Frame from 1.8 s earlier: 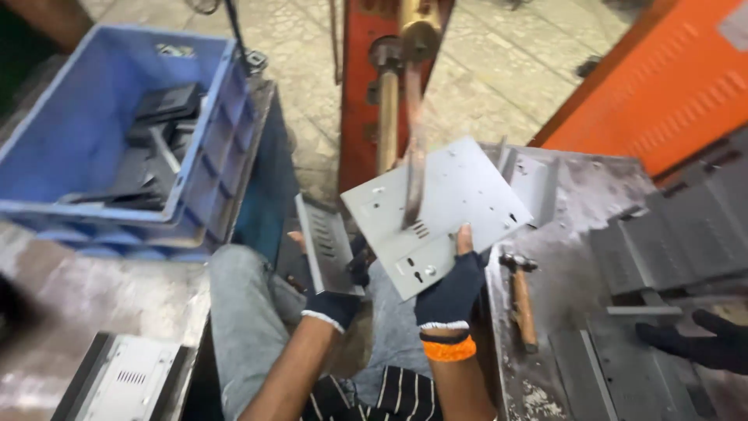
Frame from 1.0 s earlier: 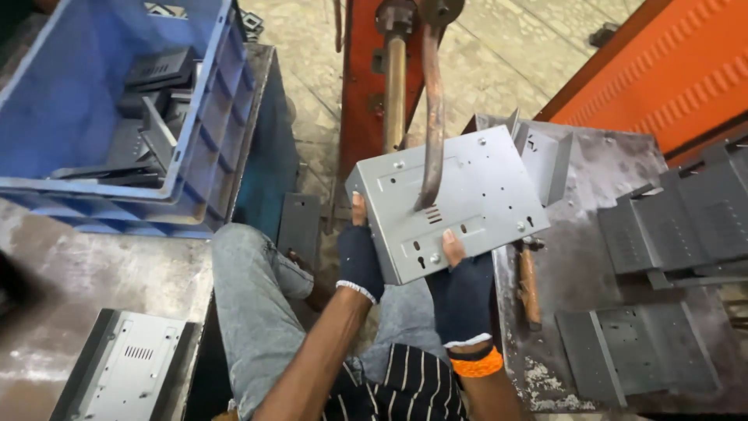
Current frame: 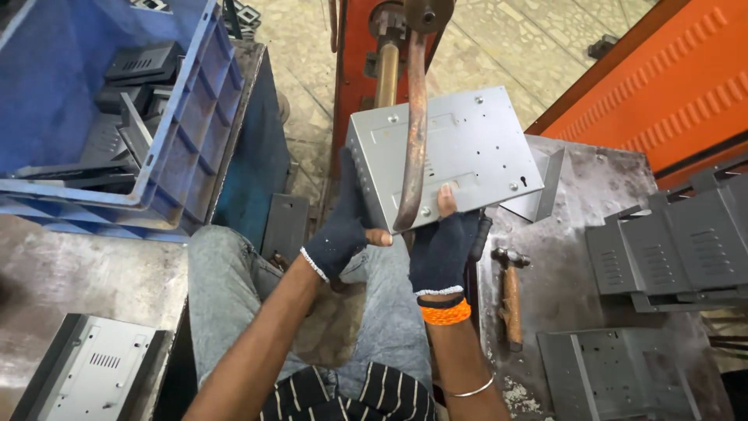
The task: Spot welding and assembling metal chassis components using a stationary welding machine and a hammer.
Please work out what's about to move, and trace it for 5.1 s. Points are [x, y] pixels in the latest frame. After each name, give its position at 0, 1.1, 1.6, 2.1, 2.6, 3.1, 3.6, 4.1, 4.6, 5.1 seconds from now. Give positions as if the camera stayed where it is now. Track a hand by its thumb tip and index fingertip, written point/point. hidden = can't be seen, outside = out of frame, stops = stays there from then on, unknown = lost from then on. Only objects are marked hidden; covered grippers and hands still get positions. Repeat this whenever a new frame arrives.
grey sheet-metal chassis: [445, 159] [446, 185] [452, 189] [449, 177] [443, 184] [435, 155] [432, 166] [413, 173] [388, 168] [393, 158]
small louvered metal end panel: [366, 181] [382, 238] [416, 257] [420, 253] [421, 263] [445, 233] [429, 244] [402, 250] [363, 246] [361, 233]
left hand: [396, 246]/[345, 152] [349, 199]/[350, 180] [370, 216]/[388, 208] [377, 211]/[391, 212] [374, 236]/[389, 231] [403, 227]/[395, 200] [387, 235]/[380, 215] [353, 236]/[341, 199] [316, 227]/[311, 192] [318, 213]/[314, 210]
right hand: [450, 185]/[469, 178] [469, 214]/[479, 199] [479, 196]/[488, 183] [478, 189]/[487, 176] [472, 193]/[477, 176] [469, 151]/[467, 136] [468, 163]/[470, 146] [449, 171]/[453, 155] [432, 168]/[430, 147] [445, 173]/[447, 154]

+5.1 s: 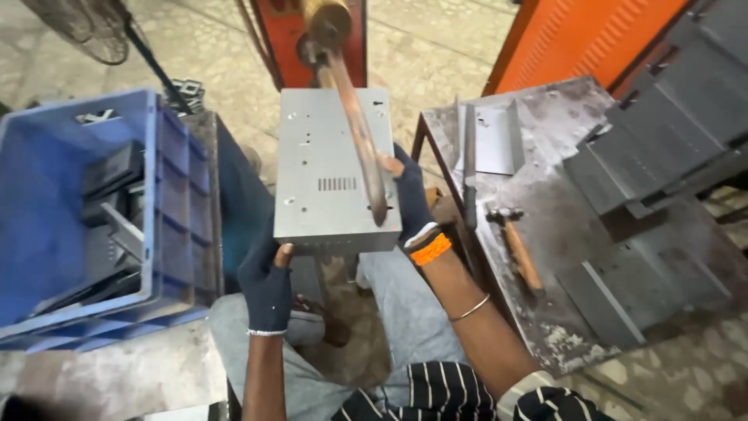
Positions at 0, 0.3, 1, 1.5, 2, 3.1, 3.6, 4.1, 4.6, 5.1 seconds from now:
grey sheet-metal chassis: [337, 166] [369, 202] [408, 204] [364, 208] [371, 241] [331, 188] [315, 184] [332, 188] [403, 242] [395, 226]
small louvered metal end panel: [338, 243] [338, 258] [343, 227] [338, 254] [346, 266] [285, 236] [277, 240] [285, 229] [343, 263] [334, 226]
wooden-handled ball-peen hammer: [519, 248] [519, 248] [519, 248] [519, 248] [461, 278] [425, 367] [317, 369] [470, 284] [476, 276] [483, 266]
left hand: [291, 242]/[287, 241] [325, 231]/[294, 229] [354, 228]/[318, 181] [342, 242]/[321, 237] [344, 229]/[329, 255] [256, 255]/[289, 229] [252, 258]/[288, 234] [263, 251]/[292, 227] [322, 249]/[345, 268] [347, 217]/[314, 178]
right hand: [388, 160]/[384, 143] [420, 196]/[424, 177] [382, 187]/[400, 201] [461, 176]/[469, 170] [451, 253]/[467, 247] [417, 300]/[425, 262] [369, 290]/[367, 247] [468, 289]/[467, 263] [492, 219]/[491, 198] [364, 192]/[379, 213]

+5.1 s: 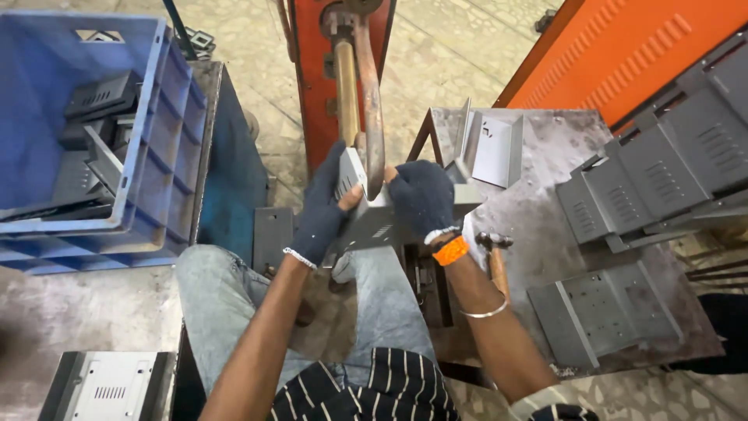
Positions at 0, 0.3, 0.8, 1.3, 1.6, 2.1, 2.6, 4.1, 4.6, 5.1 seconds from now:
grey sheet-metal chassis: [409, 208] [436, 189] [437, 179] [425, 175] [433, 180] [433, 193] [338, 240] [304, 164] [308, 157] [312, 158]
small louvered metal end panel: [349, 193] [356, 187] [354, 188] [345, 174] [351, 188] [351, 208] [403, 246] [383, 196] [387, 183] [391, 188]
left hand: [366, 186]/[342, 142] [372, 205]/[351, 145] [370, 203]/[351, 144] [368, 194]/[346, 143] [343, 172]/[349, 159] [302, 179]/[331, 159] [328, 215]/[320, 241] [338, 176]/[335, 175] [347, 155]/[340, 156] [347, 161]/[338, 165]
right hand: [386, 168]/[395, 192] [392, 177]/[410, 199] [390, 174]/[409, 196] [388, 176]/[403, 188] [392, 187]/[402, 193] [386, 185]/[405, 211] [446, 219]/[445, 204] [376, 206]/[392, 155] [386, 183]/[403, 151] [391, 204]/[407, 172]

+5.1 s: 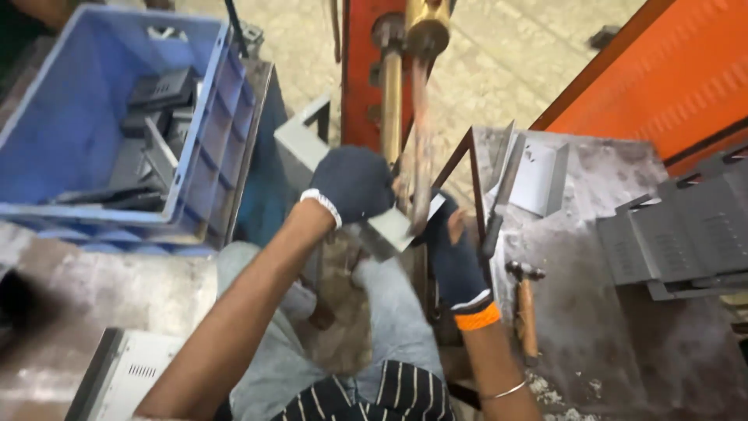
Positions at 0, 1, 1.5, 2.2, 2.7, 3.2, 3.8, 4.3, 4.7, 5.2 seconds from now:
grey sheet-metal chassis: [351, 178] [606, 397] [664, 376] hidden hidden hidden hidden hidden [652, 362] [652, 362]
small louvered metal end panel: [428, 216] outside [604, 362] hidden hidden hidden hidden hidden [603, 370] [603, 370]
grey sheet-metal chassis: [131, 375] hidden hidden [123, 400] [114, 410] [205, 105] [284, 147] [521, 173] [490, 209] [429, 212]
small louvered metal end panel: [160, 150] [160, 150] [160, 150] [160, 150] [160, 150] [144, 144] [117, 100] [287, 243] [350, 256] [294, 218]
left hand: [387, 187]/[376, 188] outside [573, 353]/[563, 354] [173, 405]/[166, 398] outside [114, 153]/[111, 147] [100, 115]/[102, 112] [283, 251]/[296, 235] [333, 260]/[364, 267] [312, 240]/[316, 221]
right hand: [424, 231]/[444, 200] [733, 408]/outside [602, 350]/[622, 353] [235, 324]/[218, 325] [131, 409]/[79, 393] [279, 142]/[276, 144] [318, 181]/[329, 168] [497, 282]/[501, 262] [516, 224]/[501, 219] [451, 223]/[453, 220]

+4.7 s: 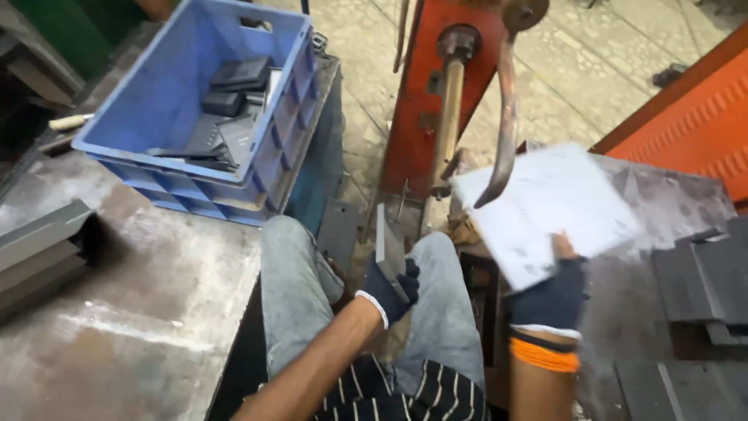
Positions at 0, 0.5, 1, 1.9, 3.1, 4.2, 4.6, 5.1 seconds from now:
grey sheet-metal chassis: [549, 213] [487, 205] [490, 214] [499, 192] [508, 169] [524, 179] [526, 176] [527, 183]
small louvered metal end panel: [390, 251] [348, 205] [397, 243] [413, 226] [425, 189] [483, 253] [481, 251] [495, 261]
left hand: [376, 251]/[405, 262] [364, 224]/[368, 208] [374, 225]/[384, 227] [454, 268]/[407, 201] [460, 239]/[413, 167] [452, 203]/[468, 190] [451, 200]/[465, 192] [462, 211]/[475, 198]
right hand: [571, 236]/[554, 231] [507, 222]/[508, 221] [478, 249]/[495, 239] [495, 243]/[503, 227] [503, 198]/[506, 195] [559, 211]/[559, 199] [552, 202]/[556, 190] [548, 206]/[549, 195]

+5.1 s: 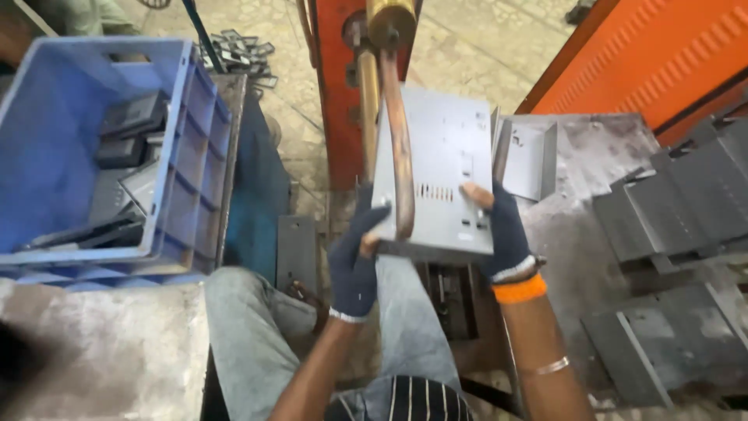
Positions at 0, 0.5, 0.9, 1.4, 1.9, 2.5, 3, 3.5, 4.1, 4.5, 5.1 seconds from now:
grey sheet-metal chassis: [435, 173] [408, 148] [407, 151] [399, 161] [385, 160] [377, 152] [375, 155] [377, 153] [395, 163] [383, 156] [414, 178]
small louvered metal end panel: [430, 254] [444, 221] [425, 224] [401, 238] [387, 245] [369, 235] [362, 238] [359, 230] [359, 227] [352, 225] [395, 249]
left hand: [372, 228]/[383, 209] [416, 224]/[378, 196] [398, 235]/[370, 209] [360, 253]/[346, 230] [345, 245]/[323, 205] [325, 226]/[313, 189] [321, 225]/[309, 193] [315, 209]/[306, 176] [316, 197]/[310, 175] [307, 199]/[301, 173] [360, 227]/[340, 192]
right hand: [464, 186]/[466, 171] [446, 145]/[442, 131] [443, 153]/[441, 142] [435, 173]/[436, 161] [432, 177]/[429, 166] [428, 163]/[425, 151] [423, 172]/[423, 157] [429, 166]/[429, 153] [436, 177]/[442, 162] [420, 175]/[424, 162] [456, 198]/[444, 184]

